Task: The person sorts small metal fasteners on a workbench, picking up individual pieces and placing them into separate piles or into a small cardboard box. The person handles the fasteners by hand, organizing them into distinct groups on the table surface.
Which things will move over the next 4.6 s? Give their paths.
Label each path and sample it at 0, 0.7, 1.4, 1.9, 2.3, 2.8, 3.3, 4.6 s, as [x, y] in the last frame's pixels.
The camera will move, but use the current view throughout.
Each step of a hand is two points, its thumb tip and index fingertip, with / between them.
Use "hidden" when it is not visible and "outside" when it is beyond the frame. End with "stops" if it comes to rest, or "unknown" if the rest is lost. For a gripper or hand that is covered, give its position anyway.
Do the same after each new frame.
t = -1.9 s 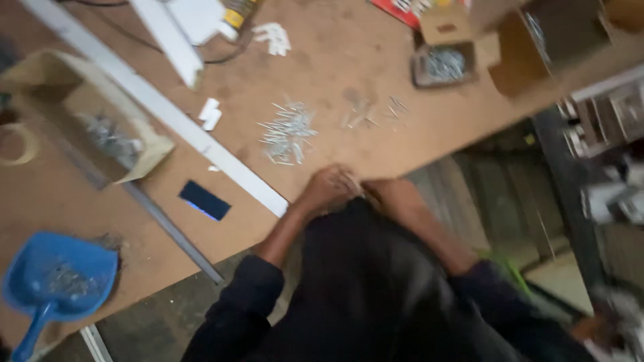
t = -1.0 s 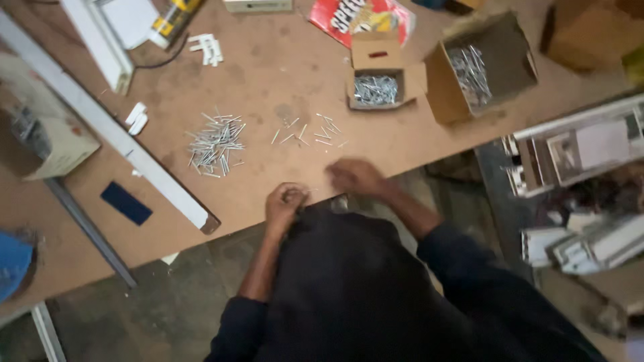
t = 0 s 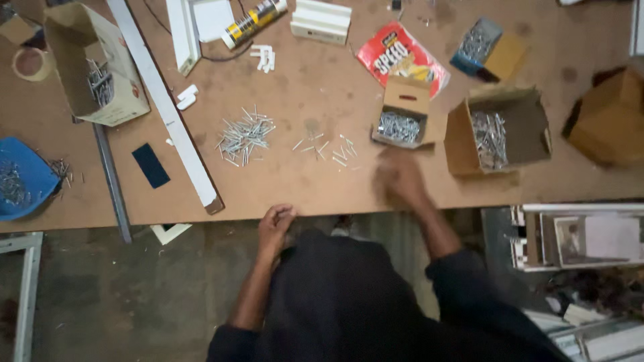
small bunch of silver screws: [310, 144] [310, 144] [310, 144] [314, 137] [312, 134] [334, 198] [301, 215] [328, 211]
left hand: [293, 213]/[291, 207] [296, 215]/[294, 208] [317, 166]/[304, 141] [312, 131]/[316, 126] [314, 138]/[317, 131] [345, 200]/[347, 197] [308, 212]/[304, 204] [331, 209]/[329, 201]
right hand: [380, 170]/[381, 154] [366, 166]/[368, 144] [360, 231]/[359, 218] [372, 240]/[377, 228] [388, 229]/[387, 222] [350, 198]/[349, 196] [388, 146]/[389, 141] [350, 205]/[351, 202]

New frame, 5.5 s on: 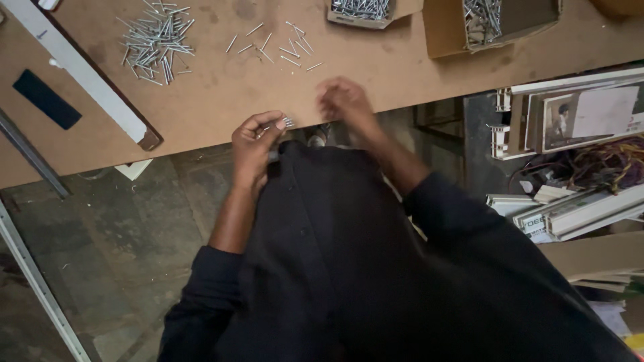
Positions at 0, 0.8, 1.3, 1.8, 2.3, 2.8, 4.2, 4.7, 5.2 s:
small bunch of silver screws: [279, 125] [257, 111] [275, 121] [309, 101] [315, 110] [273, 97] [283, 119] hidden hidden
left hand: [281, 123]/[279, 114] [252, 111]/[248, 103] [269, 117]/[268, 109] [308, 99]/[309, 93] [314, 105]/[319, 101] [279, 82]/[275, 88] [278, 122]/[275, 111] [282, 118]/[283, 113] [262, 93]/[247, 72]
right hand: [328, 90]/[324, 89] [364, 40]/[359, 33] [362, 36]/[363, 29] [330, 105]/[328, 103] [328, 119]/[326, 115] [323, 87]/[319, 64] [348, 60]/[350, 53] [326, 91]/[325, 86] [362, 59]/[363, 53]

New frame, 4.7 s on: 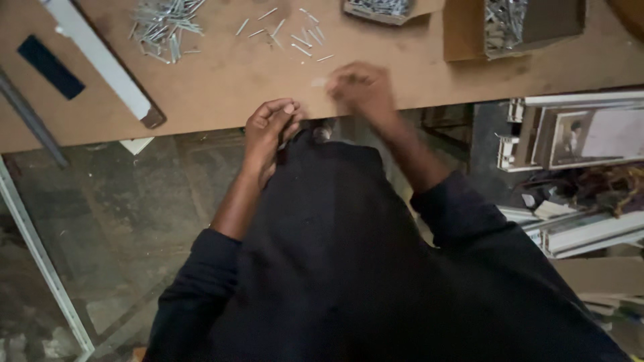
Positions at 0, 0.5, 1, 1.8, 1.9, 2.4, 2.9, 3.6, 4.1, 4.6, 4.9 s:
few silver screws: [272, 34] [272, 34] [274, 30] [290, 79] [289, 85] [302, 92] [300, 92] [305, 83] [317, 95] hidden hidden
left hand: [288, 110]/[290, 105] [271, 81]/[257, 58] [276, 34]/[273, 27] [293, 75]/[295, 72] [291, 80]/[294, 77] [297, 86]/[300, 86] [298, 87]/[300, 86] [299, 89]/[305, 88] [312, 104]/[319, 99] [285, 90]/[288, 92] [299, 101]/[295, 104]
right hand: [337, 86]/[335, 81] [377, 56]/[378, 50] [354, 118]/[357, 115] [308, 93]/[311, 84] [305, 94]/[307, 86] [314, 112]/[311, 101] [317, 114]/[305, 96] [401, 11]/outside [323, 97]/[321, 91] [390, 0]/outside [322, 101]/[317, 92]

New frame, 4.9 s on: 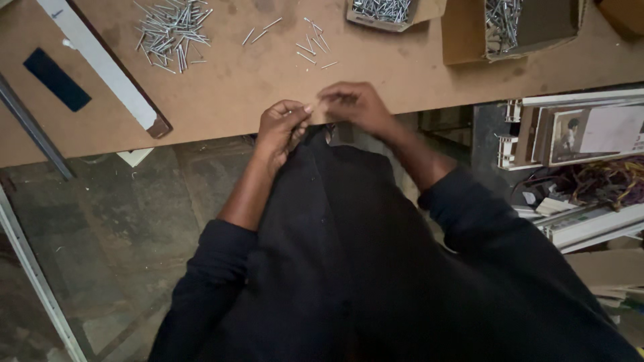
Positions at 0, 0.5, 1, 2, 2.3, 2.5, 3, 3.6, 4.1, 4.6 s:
few long silver screws: [261, 33] [261, 33] [261, 33] [261, 33] [258, 32] [261, 29] [269, 24] [267, 11] [319, 75] [364, 130]
left hand: [307, 107]/[303, 110] [308, 100]/[311, 102] [286, 101]/[292, 88] [247, 40]/[246, 32] [243, 35]/[247, 29] [252, 29]/[255, 25] [265, 36]/[262, 26] [269, 7]/[269, 1] [272, 10]/[273, 7] [349, 111]/[355, 90]
right hand: [330, 106]/[324, 98] [329, 109]/[328, 104] [363, 73]/[366, 65] [378, 78]/[380, 68] [362, 121]/[367, 115] [357, 128]/[361, 122] [356, 143]/[361, 139] [363, 154]/[368, 151] [368, 156]/[373, 153] [372, 118]/[358, 121]

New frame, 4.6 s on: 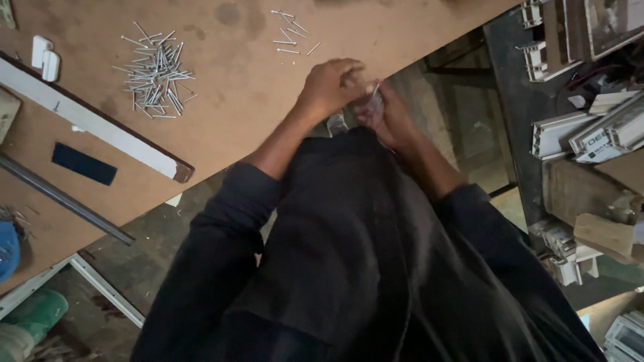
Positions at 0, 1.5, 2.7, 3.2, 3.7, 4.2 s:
bunch of silver screws: [289, 32] [290, 26] [248, 81] [266, 148] [227, 189] [208, 156]
few long silver screws: [375, 98] [396, 110] [372, 86] hidden hidden hidden
left hand: [354, 85]/[352, 61] [289, 31]/[286, 20] [232, 55]/[249, 64] [252, 136]/[262, 133] [210, 171]/[217, 173] [188, 135]/[203, 128]
right hand: [379, 81]/[366, 91] [398, 91]/[390, 100] [360, 69]/[362, 78] [305, 44]/[306, 38] [231, 2]/outside [220, 90]/[219, 90]

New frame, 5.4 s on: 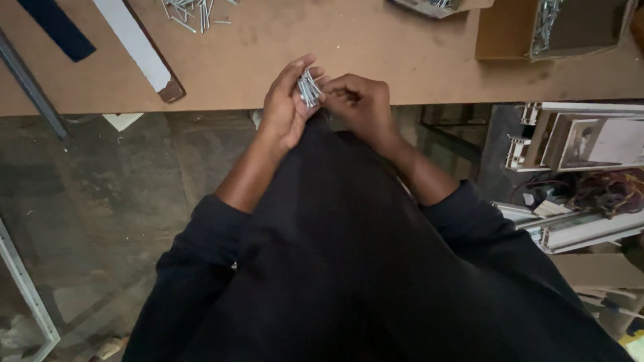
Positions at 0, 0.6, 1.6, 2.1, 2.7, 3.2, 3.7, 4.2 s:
bunch of silver screws: [309, 88] [304, 98] [316, 104] [314, 104] [328, 104] [324, 106] [313, 101] [319, 94]
left hand: [295, 66]/[310, 59] [307, 81]/[316, 67] [320, 80]/[332, 76] [316, 86]/[330, 76] [336, 85]/[343, 77] [330, 83]/[338, 79] [315, 80]/[324, 74] [316, 77]/[326, 64]
right hand: [324, 95]/[326, 88] [429, 14]/[433, 14] [399, 44]/[400, 40] [392, 42]/[392, 39] [342, 92]/[346, 83] [345, 97]/[347, 91] outside/[469, 3] [338, 101]/[343, 92]

